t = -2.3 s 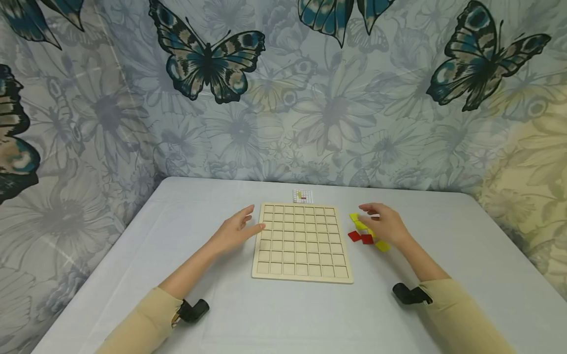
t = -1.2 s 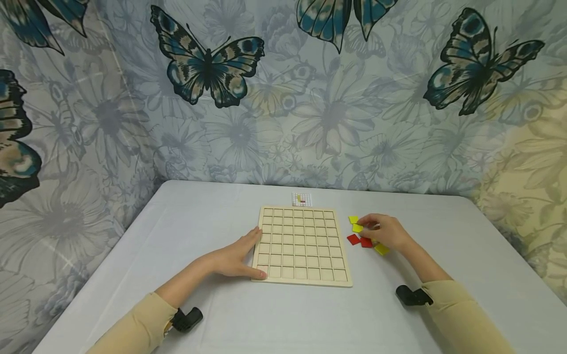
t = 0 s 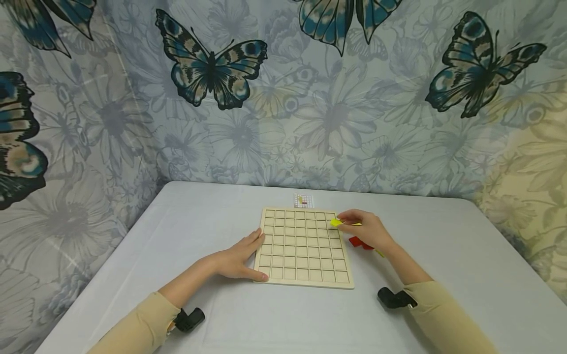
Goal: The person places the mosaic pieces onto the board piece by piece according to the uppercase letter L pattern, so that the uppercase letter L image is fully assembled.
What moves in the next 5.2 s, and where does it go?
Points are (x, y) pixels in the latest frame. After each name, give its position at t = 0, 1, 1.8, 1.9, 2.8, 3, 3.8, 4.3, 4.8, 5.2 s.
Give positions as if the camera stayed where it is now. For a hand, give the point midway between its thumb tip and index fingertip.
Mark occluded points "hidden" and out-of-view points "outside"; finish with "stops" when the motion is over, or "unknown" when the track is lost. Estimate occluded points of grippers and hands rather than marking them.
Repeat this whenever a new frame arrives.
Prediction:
yellow square tile: (336, 223) (296, 215) (290, 222) stops
right hand: (345, 223) (305, 216) (300, 222) (300, 222) (300, 222) (301, 221) (325, 204) (339, 206) (354, 216) (361, 221)

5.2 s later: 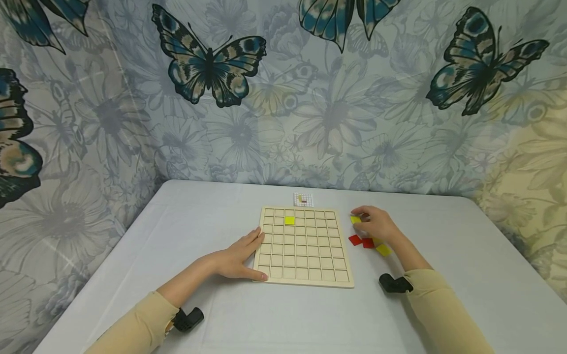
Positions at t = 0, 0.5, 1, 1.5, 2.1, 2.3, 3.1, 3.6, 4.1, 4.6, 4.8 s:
yellow square tile: (355, 219) (355, 220) (354, 220) (354, 220) (348, 220) (343, 220) (314, 225) (301, 227) (292, 232) stops
right hand: (361, 219) (362, 220) (362, 221) (363, 221) (357, 220) (351, 220) (322, 225) (309, 229) (302, 234) stops

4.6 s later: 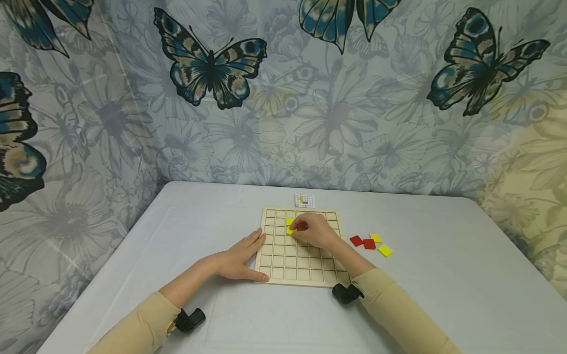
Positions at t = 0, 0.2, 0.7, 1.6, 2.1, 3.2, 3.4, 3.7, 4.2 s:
right hand: (299, 234) (299, 234) (298, 233) (310, 230) (321, 231) (366, 230) (374, 229) (380, 232) (382, 237)

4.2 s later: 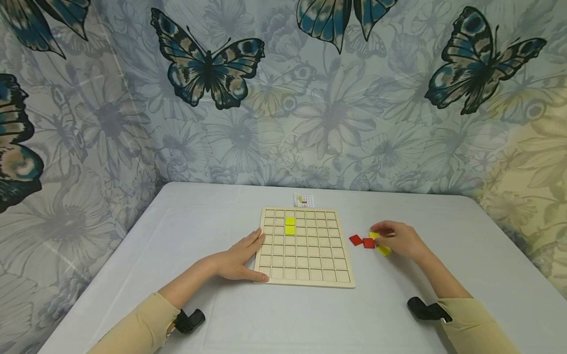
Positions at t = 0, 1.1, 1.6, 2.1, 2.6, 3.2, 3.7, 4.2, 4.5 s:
yellow square tile: (375, 236) (375, 234) (370, 231) (356, 233) (335, 234) (309, 235) (296, 239) (291, 241) (290, 240)
right hand: (381, 237) (383, 236) (378, 231) (364, 232) (344, 235) (317, 237) (303, 241) (298, 243) (298, 243)

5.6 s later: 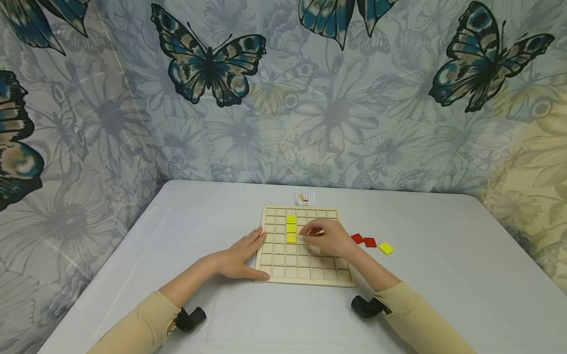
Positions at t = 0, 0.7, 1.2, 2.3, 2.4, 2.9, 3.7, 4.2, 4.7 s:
yellow square tile: (386, 248) (386, 248) hidden (385, 247) (385, 247) (384, 248) (380, 246) (362, 243) (341, 241)
right hand: (309, 238) (334, 235) (361, 232) (390, 247) (389, 247) (391, 249) (387, 247) (370, 243) (348, 241)

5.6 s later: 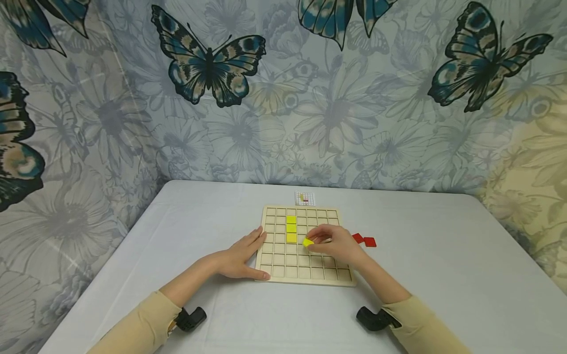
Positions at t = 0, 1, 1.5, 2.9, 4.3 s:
yellow square tile: (307, 243) (292, 249) stops
right hand: (314, 244) (299, 252) (298, 252) (308, 246) (365, 239)

